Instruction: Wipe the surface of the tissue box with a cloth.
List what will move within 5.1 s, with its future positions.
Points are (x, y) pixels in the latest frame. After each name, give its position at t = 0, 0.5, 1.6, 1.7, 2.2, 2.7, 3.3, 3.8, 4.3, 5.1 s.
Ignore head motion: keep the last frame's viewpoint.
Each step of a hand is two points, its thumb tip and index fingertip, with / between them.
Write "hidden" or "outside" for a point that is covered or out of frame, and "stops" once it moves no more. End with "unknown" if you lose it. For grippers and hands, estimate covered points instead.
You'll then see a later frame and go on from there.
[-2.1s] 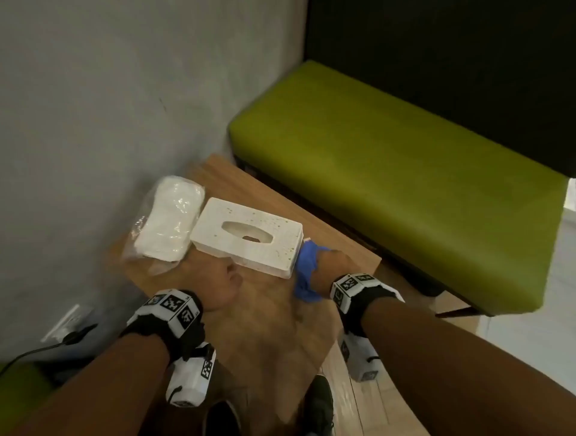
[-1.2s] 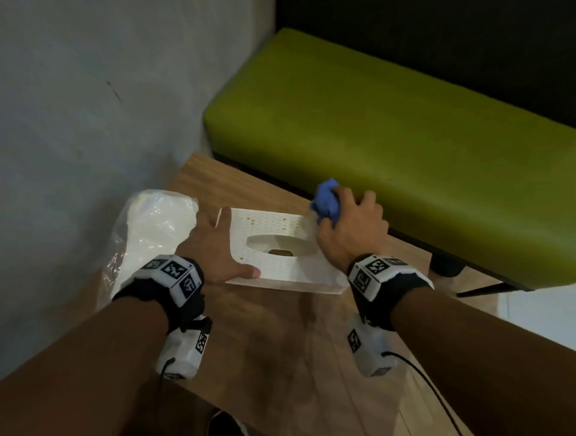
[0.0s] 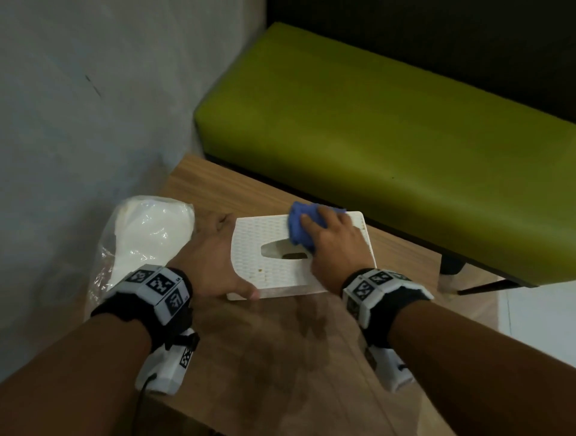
white plastic tissue box: (295, 254) (289, 253) (298, 255) (296, 252) (292, 247) (292, 247) (292, 242) (289, 246) (287, 252) (284, 255)
blue cloth: (306, 223) (321, 220) (347, 244) (344, 236) (344, 223) (344, 236) (288, 266) (294, 266) (327, 249) (341, 234)
left hand: (259, 298)/(243, 221) (261, 299)/(236, 224) (270, 306)/(240, 231) (270, 303)/(238, 231) (270, 301)/(240, 231) (269, 299)/(233, 232) (248, 311)/(237, 222) (249, 311)/(237, 225) (256, 314)/(237, 228) (263, 326)/(245, 225)
right hand: (309, 250)/(302, 215) (319, 238)/(318, 207) (334, 272)/(336, 232) (344, 259)/(345, 221) (345, 243)/(350, 209) (329, 256)/(343, 221) (274, 295)/(274, 251) (281, 296)/(275, 257) (310, 276)/(312, 237) (333, 261)/(345, 218)

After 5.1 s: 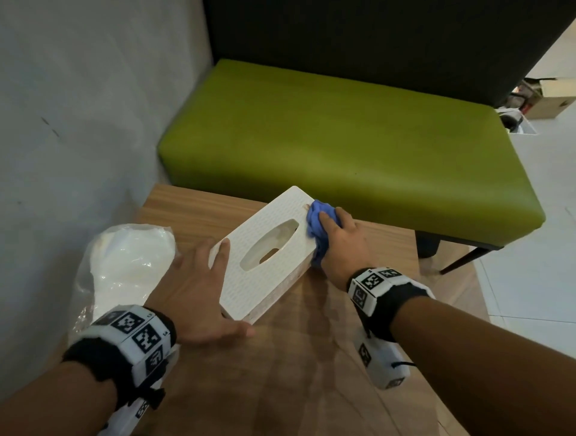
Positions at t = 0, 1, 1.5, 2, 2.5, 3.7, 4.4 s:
white plastic tissue box: (270, 253) (274, 242) (249, 245) (239, 245) (240, 237) (225, 219) (231, 214)
blue cloth: (320, 227) (298, 255) (265, 227) (254, 223) (239, 220) (256, 195) (291, 195)
white tissue box base plate: hidden hidden (249, 281) (244, 273) (239, 268) (231, 239) (242, 231)
left hand: (263, 325)/(227, 234) (249, 274)/(239, 240) (241, 287)/(235, 228) (215, 300)/(197, 259) (214, 286)/(195, 248) (207, 246)/(191, 196) (195, 245)/(188, 194)
right hand: (318, 254)/(320, 211) (302, 259)/(298, 253) (262, 259)/(263, 213) (256, 251)/(251, 211) (244, 243)/(236, 210) (267, 194)/(249, 173) (295, 172)/(290, 173)

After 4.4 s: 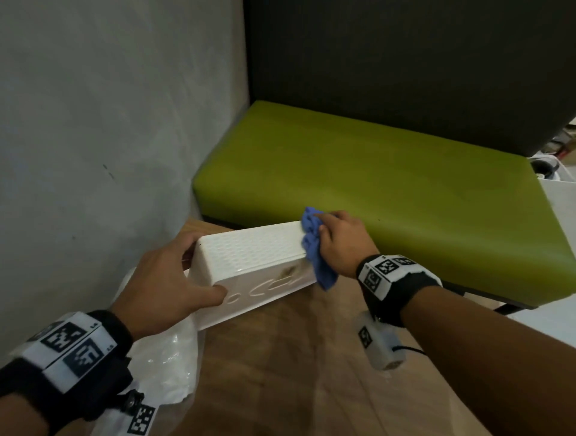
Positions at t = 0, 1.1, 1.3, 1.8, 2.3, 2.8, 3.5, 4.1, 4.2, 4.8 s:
white plastic tissue box: (258, 270) (275, 241) (271, 241) (265, 253) (268, 251) (271, 250) (282, 285) (268, 286) (277, 279) (285, 267)
blue cloth: (315, 246) (332, 240) (324, 226) (271, 212) (287, 198) (330, 231) (305, 251) (283, 252) (250, 261) (243, 260)
white tissue box base plate: (267, 287) (292, 264) (281, 266) (278, 272) (281, 270) (288, 268) (286, 309) (272, 309) (261, 312) (281, 294)
left hand: (223, 296)/(222, 249) (247, 280)/(238, 224) (253, 261)/(240, 215) (261, 253)/(248, 208) (261, 258)/(240, 204) (266, 288)/(251, 240) (286, 303)/(272, 268) (222, 326)/(218, 277) (227, 320)/(221, 273) (234, 303)/(231, 257)
right hand: (321, 227)/(315, 224) (303, 251)/(295, 197) (310, 189)/(295, 171) (282, 209)/(261, 204) (292, 195)/(274, 192) (320, 184)/(304, 192) (305, 268)/(297, 256) (285, 265)/(281, 256) (257, 278)/(253, 267) (249, 270)/(239, 259)

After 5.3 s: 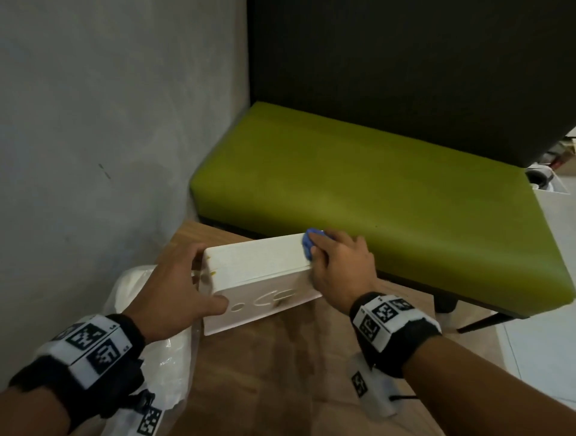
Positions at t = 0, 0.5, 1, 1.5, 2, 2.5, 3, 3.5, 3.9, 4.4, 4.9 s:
white plastic tissue box: (263, 277) (267, 276) (245, 246) (253, 239) (259, 254) (268, 282) (260, 283) (270, 270) (281, 266) (276, 259) (273, 261)
blue cloth: (311, 242) (325, 277) (277, 261) (311, 254) (324, 244) (289, 244) (290, 253) (294, 242) (268, 233) (305, 269) (298, 236)
white tissue box base plate: (273, 298) (280, 297) (257, 283) (269, 269) (279, 260) (272, 278) (267, 278) (275, 263) (287, 257) (281, 251) (279, 253)
left hand: (230, 305)/(222, 259) (242, 314)/(230, 260) (253, 271)/(232, 224) (250, 264)/(234, 218) (251, 247)/(237, 229) (224, 260)/(235, 270) (215, 263)/(226, 270) (231, 244)/(240, 257) (234, 244)/(246, 253) (229, 241)/(242, 251) (235, 245)/(246, 255)
right hand: (318, 250)/(311, 242) (328, 241)/(322, 233) (280, 207)/(264, 202) (304, 215)/(289, 210) (317, 233)/(324, 220) (286, 258)/(282, 238) (288, 256)/(280, 247) (297, 242)/(291, 242) (273, 238)/(266, 234) (314, 269)/(316, 257) (309, 240)/(306, 227)

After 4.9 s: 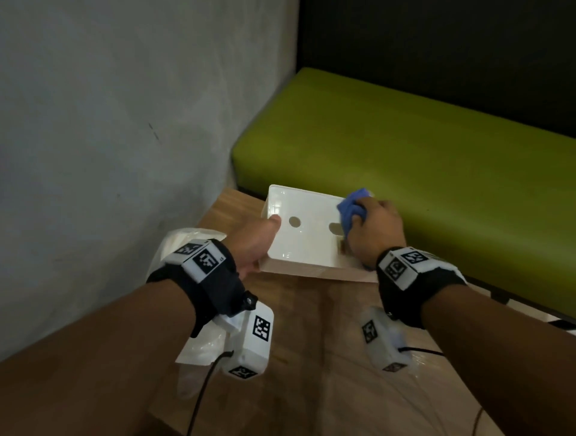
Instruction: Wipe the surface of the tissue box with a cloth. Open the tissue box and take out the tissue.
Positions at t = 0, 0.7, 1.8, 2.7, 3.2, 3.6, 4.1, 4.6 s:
white plastic tissue box: (315, 236) (332, 237) (322, 217) (306, 238) (313, 252) (321, 247) (309, 258) (324, 267)
blue cloth: (352, 209) (318, 223) (397, 319) outside stops
white tissue box base plate: (322, 228) (332, 232) (321, 209) (310, 202) (312, 201) (318, 196) (317, 193) (402, 172)
left hand: (277, 215)/(287, 227) (271, 214)/(283, 222) (275, 185)/(273, 212) (307, 199)/(286, 179) (324, 297)/(280, 152) (322, 283)/(301, 152) (322, 293)/(294, 195) (342, 324)/(277, 248)
right hand: (355, 218)/(353, 203) (313, 234)/(306, 218) (390, 292)/(399, 285) (305, 217)/(301, 211) (293, 213)/(312, 237) (310, 203)/(327, 236) (319, 205)/(338, 208) (418, 198)/(440, 130)

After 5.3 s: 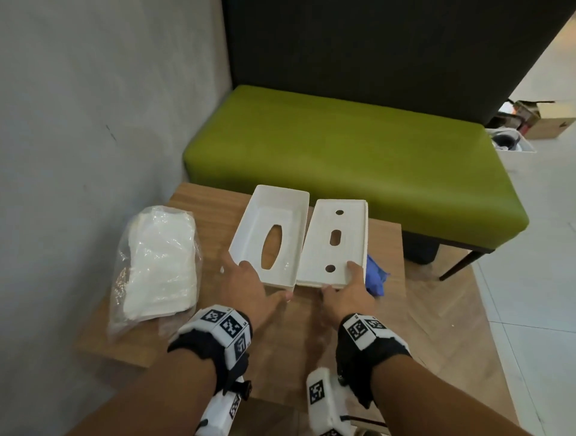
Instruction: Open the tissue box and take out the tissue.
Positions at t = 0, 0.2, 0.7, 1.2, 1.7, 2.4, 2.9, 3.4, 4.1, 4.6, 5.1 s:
white plastic tissue box: (271, 236) (267, 243) (262, 243) stops
plastic-wrapped tissue pack: (159, 265) (159, 265) (159, 265) (179, 273) (179, 273) (215, 200) (224, 202) (242, 188) (255, 202) (256, 206) (262, 210)
white tissue box base plate: (335, 241) (335, 248) (329, 227) stops
left hand: (293, 291)/(249, 276) (285, 299)/(246, 286) (236, 248)/(216, 257) (150, 268)/(120, 258) (152, 255)/(149, 261) (189, 172)/(187, 179) (204, 171)/(196, 177) (190, 128)/(201, 152) (208, 160)/(209, 166) (219, 167)/(182, 157) (272, 221)/(248, 141)
right hand: (329, 285)/(350, 263) (326, 304)/(343, 275) (288, 243)/(287, 247) (185, 274)/(181, 271) (176, 279)/(171, 269) (232, 184)/(228, 164) (237, 185)/(242, 163) (262, 152)/(260, 149) (270, 166)/(271, 161) (275, 170)/(270, 164) (268, 177)/(261, 172)

